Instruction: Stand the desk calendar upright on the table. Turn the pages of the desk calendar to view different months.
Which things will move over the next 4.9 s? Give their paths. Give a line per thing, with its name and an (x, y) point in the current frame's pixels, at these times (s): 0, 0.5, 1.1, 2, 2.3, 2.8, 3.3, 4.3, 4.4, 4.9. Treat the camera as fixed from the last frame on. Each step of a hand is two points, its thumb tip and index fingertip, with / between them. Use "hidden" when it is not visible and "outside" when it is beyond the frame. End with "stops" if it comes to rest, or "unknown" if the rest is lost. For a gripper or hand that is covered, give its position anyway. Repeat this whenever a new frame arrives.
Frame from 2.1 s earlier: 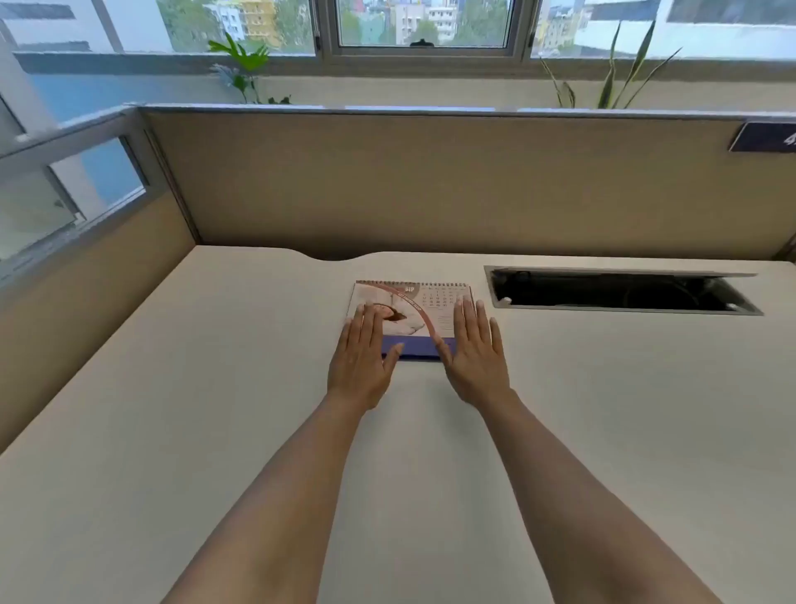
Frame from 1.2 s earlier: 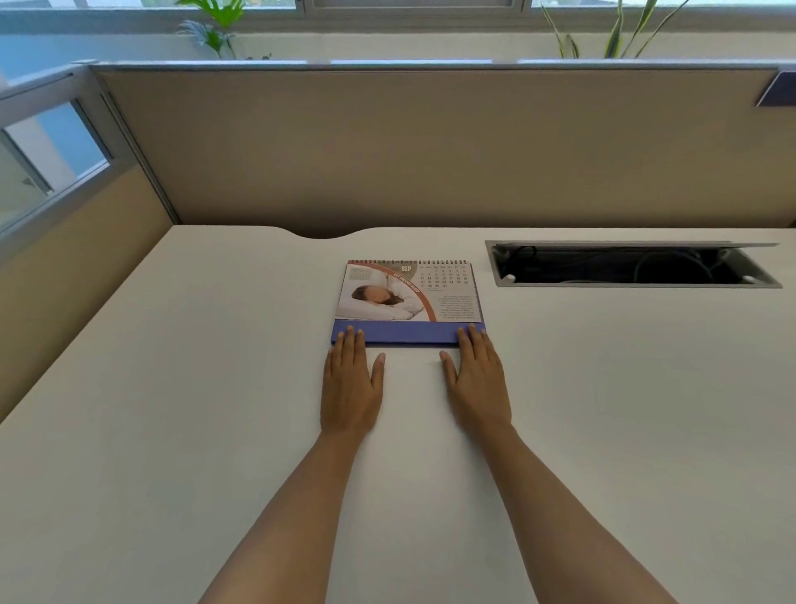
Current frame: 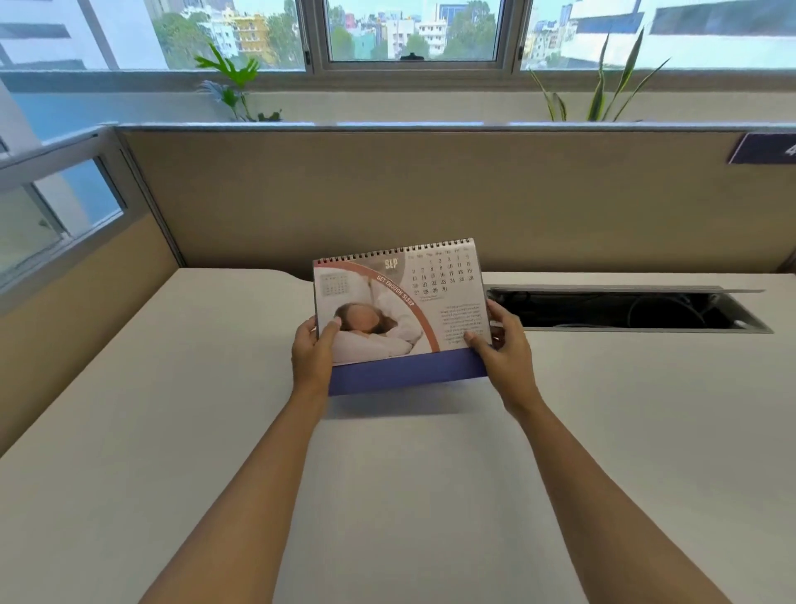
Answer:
spiral-bound desk calendar: (400, 319) (414, 350) (428, 377) stops
left hand: (333, 320)/(329, 314) (308, 270)/(336, 299) (325, 302)/(344, 325) (327, 304)/(324, 306) stops
right hand: (467, 330)/(482, 302) (509, 289)/(479, 307) (535, 296)/(489, 318) (542, 291)/(521, 327) (534, 284)/(522, 328) (523, 302)/(523, 314) (521, 307)/(523, 322) (499, 307)/(509, 303) (497, 302)/(508, 297) (505, 274)/(509, 275)

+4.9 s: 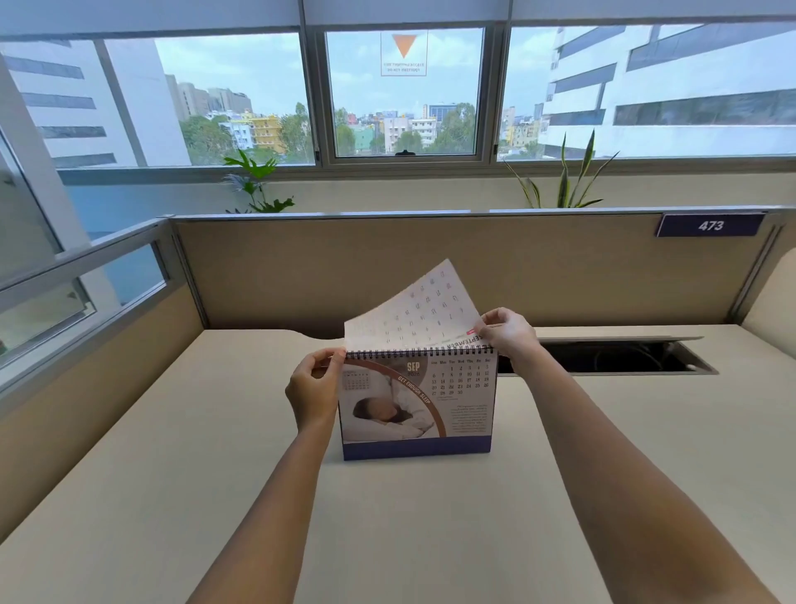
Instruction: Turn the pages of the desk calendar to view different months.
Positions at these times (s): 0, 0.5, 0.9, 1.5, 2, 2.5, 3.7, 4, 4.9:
left hand: (338, 350)/(335, 351) (314, 344)/(336, 353) (340, 354)/(338, 351) (335, 350)/(332, 361) (334, 346)/(337, 364) (336, 346)/(337, 363) (330, 353)/(335, 363) (334, 352)/(337, 364) (337, 349)/(344, 373)
right hand: (476, 324)/(479, 324) (496, 359)/(492, 354) (487, 375)/(495, 361) (498, 350)/(501, 361) (480, 333)/(488, 355) (481, 329)/(480, 326) (495, 376)/(493, 375) (491, 377)/(502, 367) (498, 353)/(467, 373)

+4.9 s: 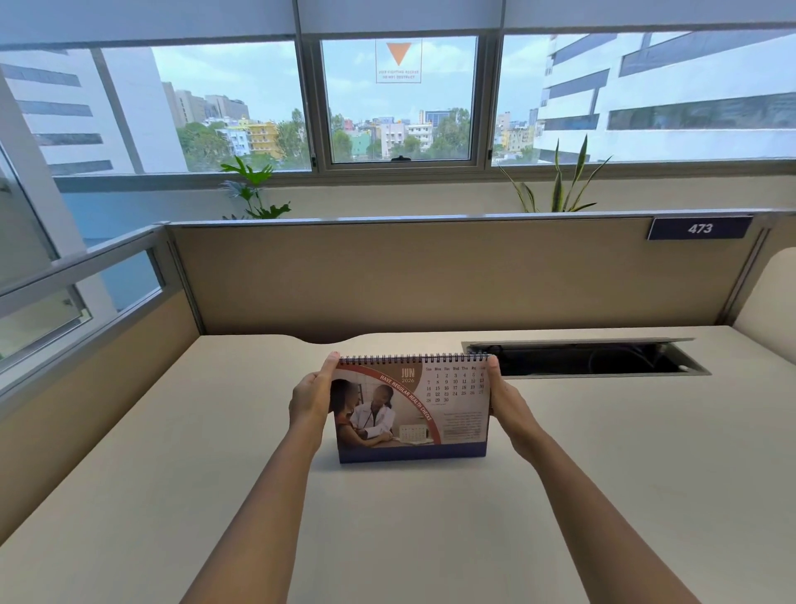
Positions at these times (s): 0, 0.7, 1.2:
left hand: (331, 354)/(339, 377) (332, 349)/(341, 369) (328, 373)/(329, 370)
right hand: (490, 356)/(460, 376) (491, 348)/(459, 364) (480, 378)/(471, 387)

